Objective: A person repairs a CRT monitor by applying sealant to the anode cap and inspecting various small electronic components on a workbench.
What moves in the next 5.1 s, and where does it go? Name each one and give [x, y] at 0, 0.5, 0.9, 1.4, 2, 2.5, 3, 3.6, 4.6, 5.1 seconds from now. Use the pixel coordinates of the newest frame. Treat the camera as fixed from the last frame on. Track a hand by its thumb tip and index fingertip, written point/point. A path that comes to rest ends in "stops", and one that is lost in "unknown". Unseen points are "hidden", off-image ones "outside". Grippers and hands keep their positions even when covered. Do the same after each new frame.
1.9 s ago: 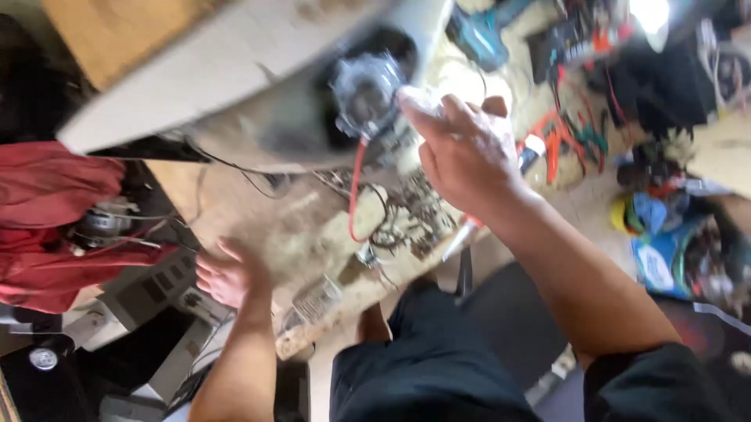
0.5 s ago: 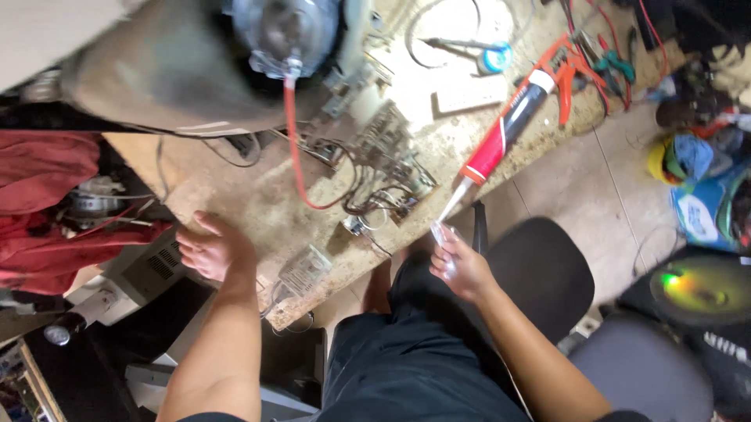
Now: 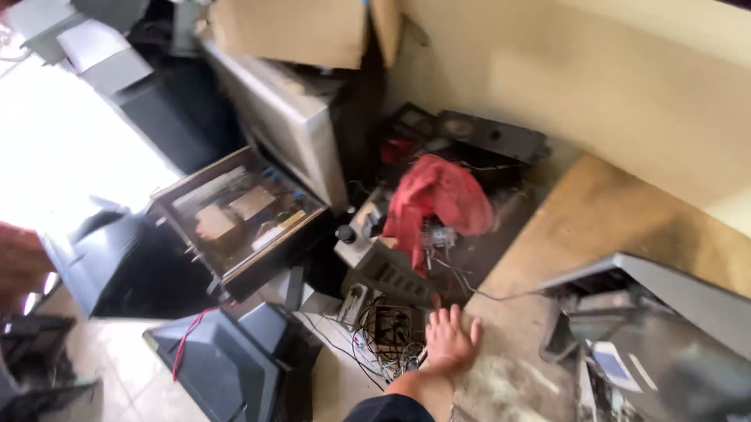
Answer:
clear plastic wrap: outside outside outside outside [736, 421] outside outside outside outside outside
left hand: [477, 318]/[454, 305] [458, 317]/[432, 305] [470, 312]/[443, 305] stops

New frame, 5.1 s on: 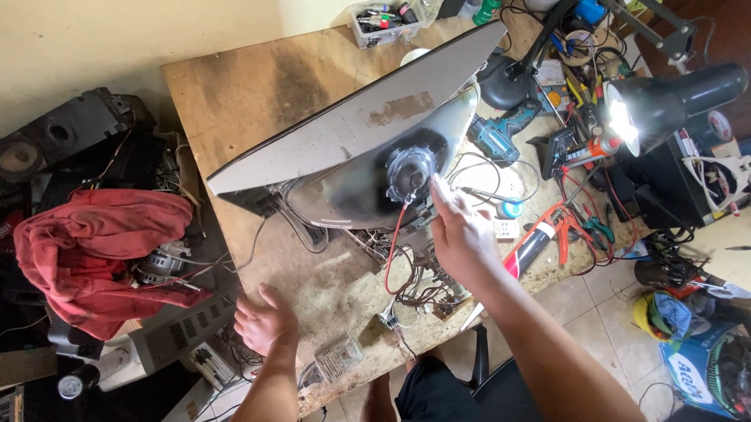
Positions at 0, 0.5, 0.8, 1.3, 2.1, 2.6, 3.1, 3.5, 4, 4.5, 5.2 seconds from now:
red caulking gun with sealant tube: [524, 253] [524, 253] [524, 253] [524, 253] [524, 253] [524, 253] [524, 253] [524, 253] [524, 253] [525, 261] [540, 284]
clear plastic wrap: [446, 193] [451, 181] [441, 157] [403, 184] [421, 213] [432, 206] [579, 330] [584, 377] [559, 330] [657, 263] [714, 242]
left hand: [261, 288]/[241, 298] [260, 289]/[241, 299] [259, 288]/[240, 299] [264, 288]/[247, 300] [264, 288]/[247, 298] [264, 288]/[247, 296] [264, 296]/[247, 304] [229, 406]/[226, 396] [471, 401]/[463, 392] [479, 286]/[487, 299] [500, 312]/[490, 329]
right hand: [435, 216]/[433, 179] [442, 201]/[439, 176] [430, 178]/[426, 151] [410, 206]/[404, 196] [445, 231]/[432, 229] [452, 221]/[444, 219] [588, 335]/[560, 294] [594, 372]/[576, 351] [576, 319]/[558, 305] [658, 262]/[641, 248] [720, 239]/[696, 224]

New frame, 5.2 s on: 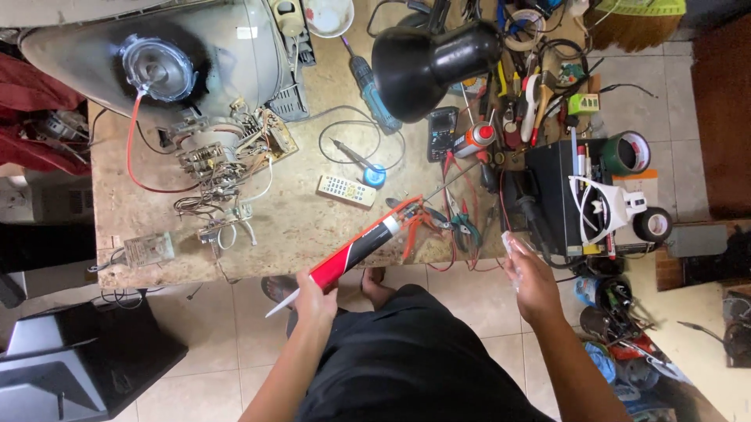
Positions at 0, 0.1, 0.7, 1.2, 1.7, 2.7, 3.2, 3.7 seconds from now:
red caulking gun with sealant tube: [354, 251] [345, 263] [223, 381] outside outside [119, 409] [109, 362] [111, 352]
clear plastic wrap: [513, 258] [527, 243] [479, 216] [222, 295] [191, 318] [221, 107] [197, 54] [202, 67]
left hand: [303, 262]/[307, 280] [290, 276]/[294, 291] [190, 364]/[163, 366] [193, 374]/[132, 359] [184, 363]/[135, 339] [171, 372]/[127, 365] [154, 354]/[117, 346] [154, 343]/[121, 332]
right hand: [513, 254]/[511, 236] [518, 251]/[523, 232] [479, 221]/[474, 197] [257, 311]/[217, 296] [215, 326]/[183, 315] [234, 115]/[226, 111] [220, 66]/[187, 53] [216, 84]/[195, 65]

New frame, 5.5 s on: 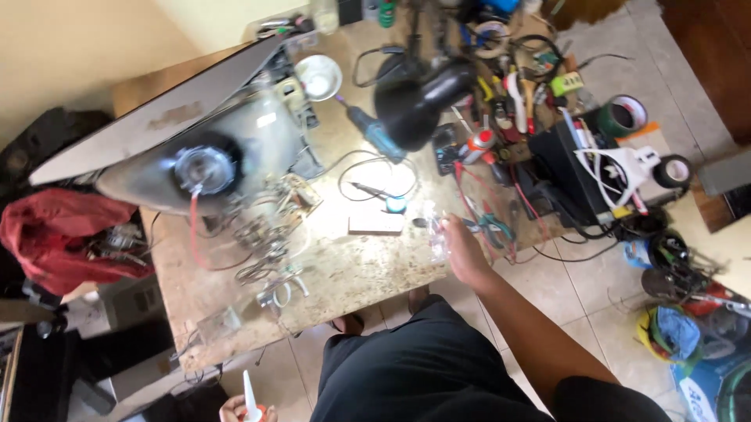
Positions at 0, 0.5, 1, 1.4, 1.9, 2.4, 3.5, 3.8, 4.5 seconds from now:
red caulking gun with sealant tube: [251, 410] outside outside outside outside outside outside outside outside
clear plastic wrap: [437, 237] [476, 232] [475, 266] [309, 360] [168, 336] [150, 322] [197, 280] stops
right hand: [452, 222]/[447, 228] [474, 237]/[476, 230] [471, 266]/[472, 260] [321, 362]/[325, 355] [164, 329]/[170, 328] [143, 319]/[153, 317] [212, 278]/[212, 273] [219, 284]/[221, 279] [388, 359]/[401, 353]

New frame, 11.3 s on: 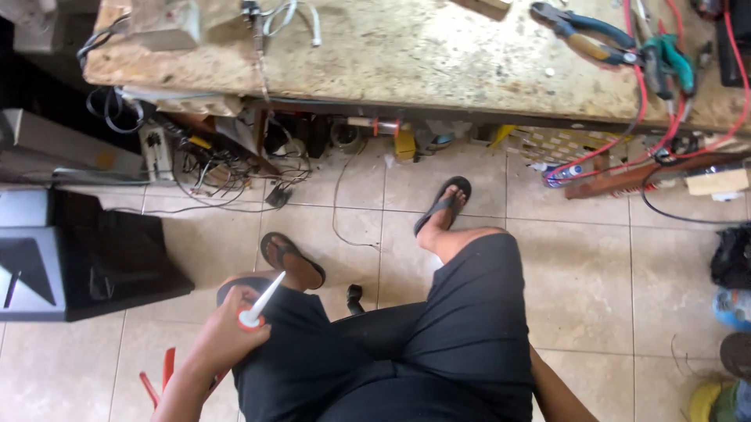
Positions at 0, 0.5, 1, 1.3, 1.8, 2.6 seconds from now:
red caulking gun with sealant tube: [229, 334] [202, 355] [138, 375] [119, 236] [207, 86] [210, 41]
left hand: [266, 330]/[258, 304] [249, 339]/[245, 313] [220, 348]/[215, 321] [224, 269]/[249, 238] [291, 117]/[317, 105] [321, 116]/[324, 29]

